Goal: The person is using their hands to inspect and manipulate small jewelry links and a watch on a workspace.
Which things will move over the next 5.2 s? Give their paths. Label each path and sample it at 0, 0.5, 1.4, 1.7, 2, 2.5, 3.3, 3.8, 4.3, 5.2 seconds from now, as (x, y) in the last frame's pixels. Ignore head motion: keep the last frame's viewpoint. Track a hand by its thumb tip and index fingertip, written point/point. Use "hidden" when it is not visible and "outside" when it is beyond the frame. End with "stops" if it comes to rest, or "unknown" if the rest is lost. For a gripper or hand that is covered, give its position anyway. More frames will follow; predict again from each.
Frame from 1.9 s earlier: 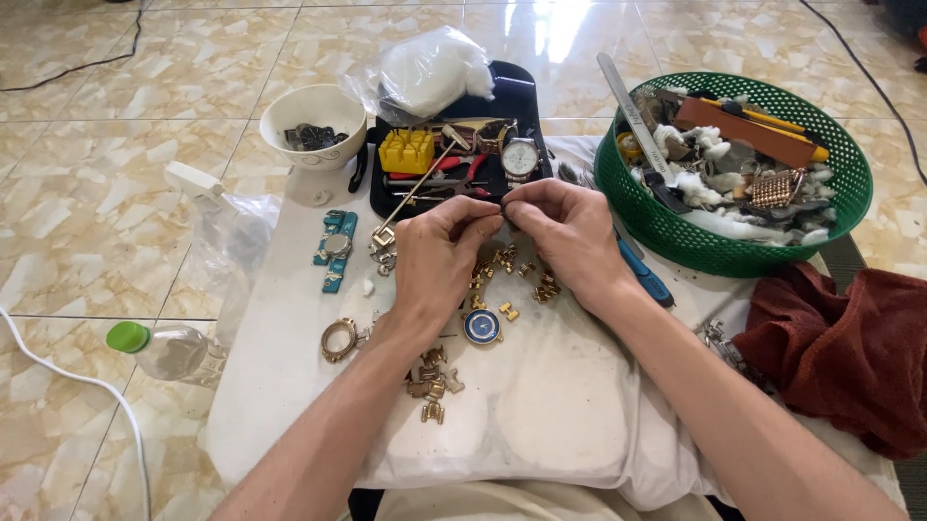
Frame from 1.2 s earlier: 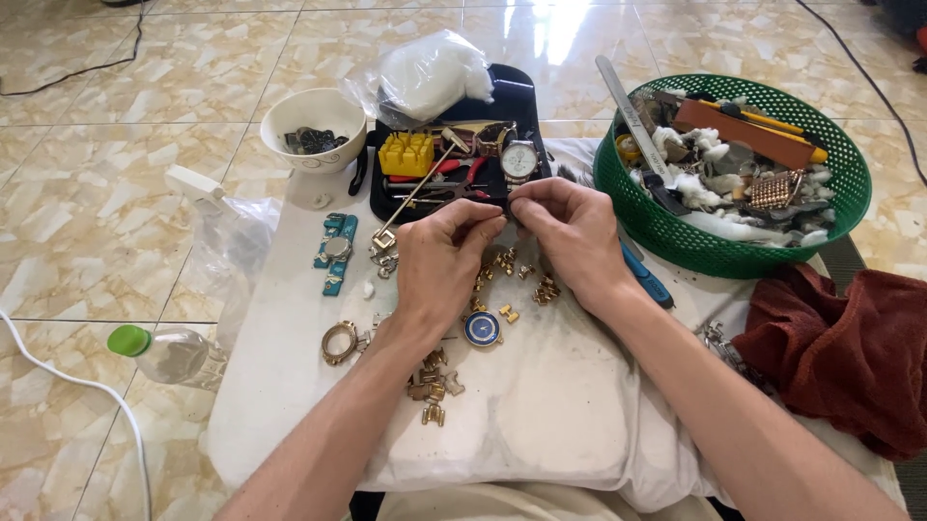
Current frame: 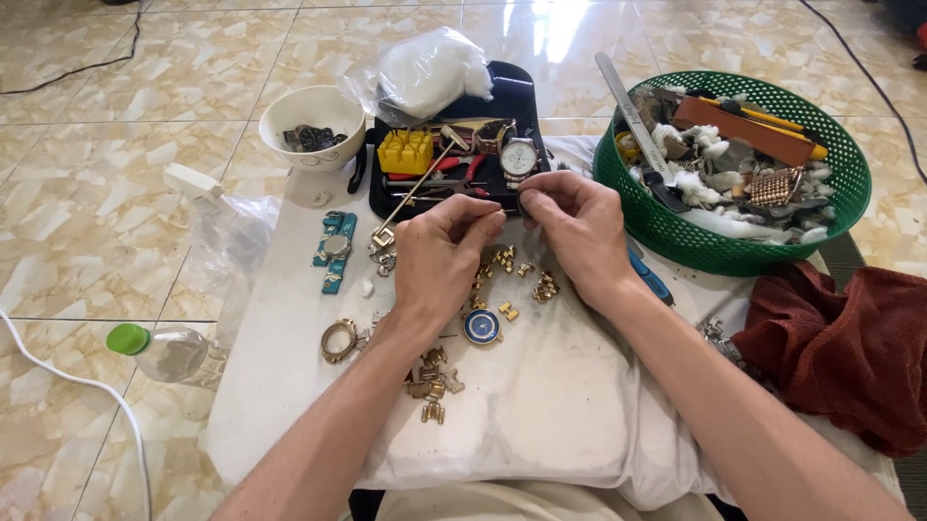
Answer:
right hand: (530, 199)/(519, 186) (527, 201)/(518, 189) (518, 211)/(511, 197) (515, 212)/(508, 199) stops

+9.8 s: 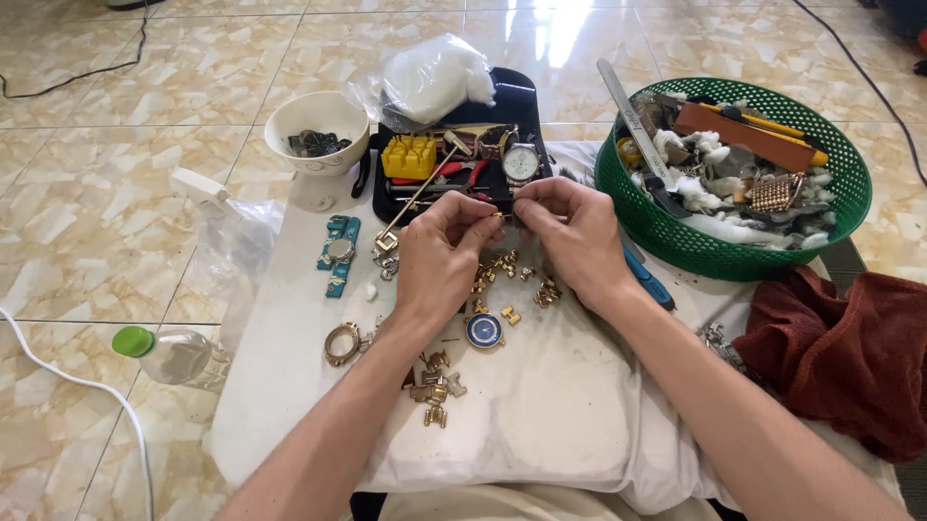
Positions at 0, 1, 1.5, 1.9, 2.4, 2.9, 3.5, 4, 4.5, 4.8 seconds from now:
left hand: (494, 225)/(496, 215) (496, 225)/(496, 215) (489, 217)/(496, 205) (495, 223)/(504, 209) (498, 226)/(506, 224) (490, 224)/(504, 234) stops

